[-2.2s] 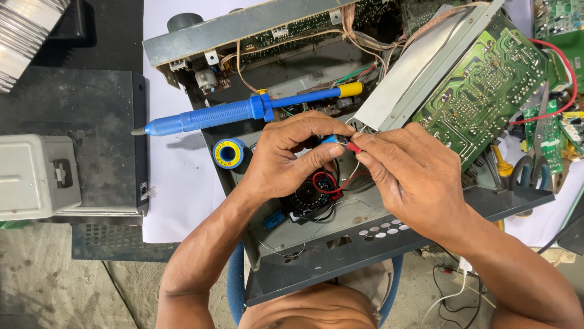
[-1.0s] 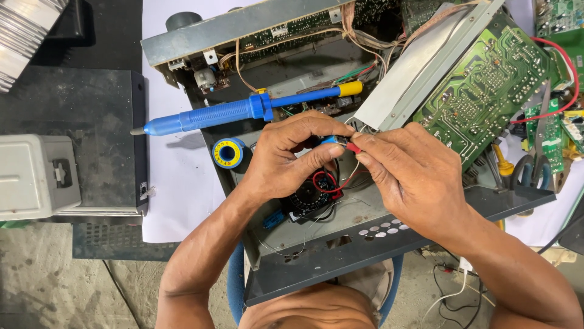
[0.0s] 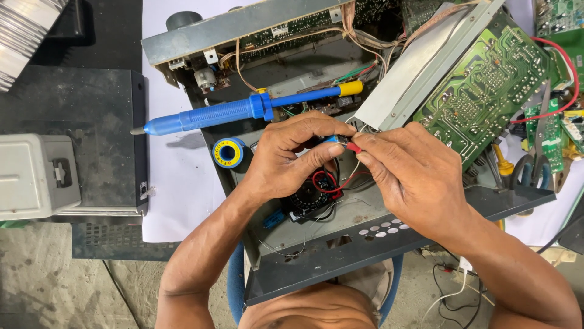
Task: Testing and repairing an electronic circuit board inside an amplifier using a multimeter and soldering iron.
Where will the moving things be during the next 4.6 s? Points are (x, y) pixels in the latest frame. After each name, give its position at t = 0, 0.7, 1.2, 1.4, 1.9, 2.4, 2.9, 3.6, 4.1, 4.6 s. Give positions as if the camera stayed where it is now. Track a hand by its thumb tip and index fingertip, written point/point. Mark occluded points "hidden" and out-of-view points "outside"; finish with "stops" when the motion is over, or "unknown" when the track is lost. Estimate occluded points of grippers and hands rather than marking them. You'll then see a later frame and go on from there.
red multimeter probe: (354, 147) (355, 148) (431, 119) (440, 158) (499, 138) (493, 147) (487, 147) stops
black multimeter probe: (343, 139) (344, 139) (415, 114) (428, 157) (414, 139) (413, 122) (412, 115) stops
small blue capacitor: (330, 139) (330, 139) (344, 132) hidden hidden hidden (400, 119) stops
left hand: (341, 149)/(351, 131) (341, 149)/(350, 130) (359, 139)/(354, 83) (426, 164)/(444, 138) (437, 146)/(449, 135) (439, 137)/(441, 129) (432, 133)/(431, 132) stops
right hand: (362, 153)/(359, 142) (362, 154)/(359, 140) (429, 129)/(434, 114) (437, 165)/(440, 149) (518, 151)/(499, 106) (470, 145)/(463, 136) (460, 147)/(456, 142) stops

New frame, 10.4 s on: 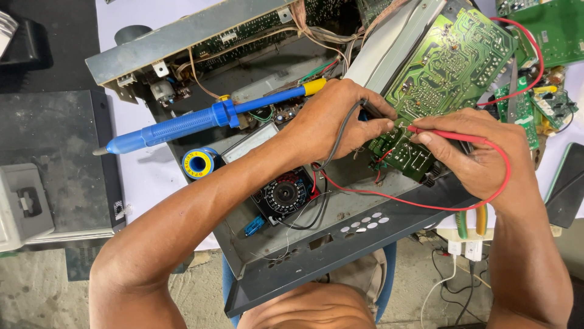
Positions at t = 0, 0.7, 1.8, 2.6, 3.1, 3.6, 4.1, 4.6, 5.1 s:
green and brown circuit board with heatsink: (430, 74) (430, 74) (430, 74) (430, 74) (430, 74) (430, 74) (430, 74) (430, 74) (444, 80)
red multimeter probe: (446, 134) (457, 134) (459, 136) (457, 137) (459, 137) (458, 137) (395, 219) (339, 183) (339, 183)
black multimeter probe: (371, 109) (369, 114) (395, 124) (392, 125) (394, 126) (395, 126) (306, 234) (297, 227) (297, 227)
small blue capacitor: (363, 116) (360, 121) hidden hidden hidden hidden hidden (263, 244) (263, 244)
left hand: (393, 125)/(393, 124) (397, 125)/(399, 118) (410, 136)/(414, 135) (408, 137)/(414, 132) (410, 137)/(414, 135) (408, 137)/(415, 133) (324, 237)/(308, 233) (332, 177)/(344, 142) (368, 102)/(350, 62)
right hand: (420, 138)/(417, 136) (434, 131)/(429, 128) (434, 135)/(435, 131) (433, 135)/(434, 133) (434, 135)/(435, 132) (432, 135)/(434, 134) (370, 205)/(369, 188) (512, 46)/(562, 17) (530, 30)/(532, 37)

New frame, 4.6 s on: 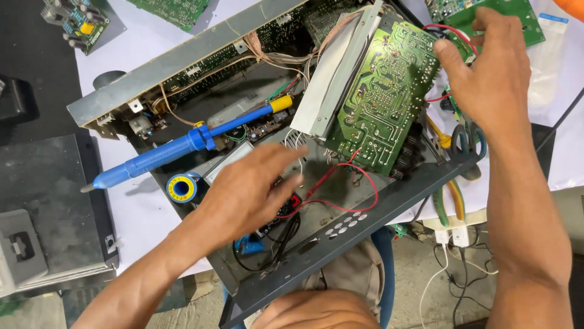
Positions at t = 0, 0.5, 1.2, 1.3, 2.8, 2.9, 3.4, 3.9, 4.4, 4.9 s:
green and brown circuit board with heatsink: (369, 87) (386, 82) (302, 97) (279, 88) (264, 95) stops
left hand: (301, 180)/(308, 147) (323, 110)/(306, 77) (297, 98)/(299, 100) (292, 105)/(295, 104) (288, 173)/(271, 147) (286, 173)/(271, 150) (288, 178)/(275, 154) (290, 175)/(276, 151) (291, 173)/(278, 150) (287, 176)/(276, 156)
right hand: (442, 46)/(476, 17) (450, 31)/(456, 36) (253, 200)/(312, 178) (210, 181)/(264, 151) (320, 142)/(329, 149) (322, 149)/(326, 152) (318, 160)/(318, 158) (319, 160)/(318, 157) (316, 160)/(316, 157) (315, 158)/(316, 157)

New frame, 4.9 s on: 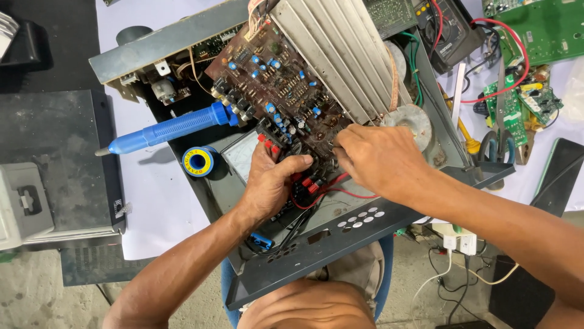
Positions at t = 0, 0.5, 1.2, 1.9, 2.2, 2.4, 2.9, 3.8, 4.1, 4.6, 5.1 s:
right hand: (343, 149)/(344, 148) (333, 145)/(341, 148) (318, 143)/(327, 140) (320, 139)/(324, 137) (315, 130)/(319, 127) (308, 128)/(315, 130) (310, 129)/(315, 129) (336, 150)/(298, 127) (348, 143)/(348, 138) (342, 152)/(345, 146) (340, 147)/(344, 154)

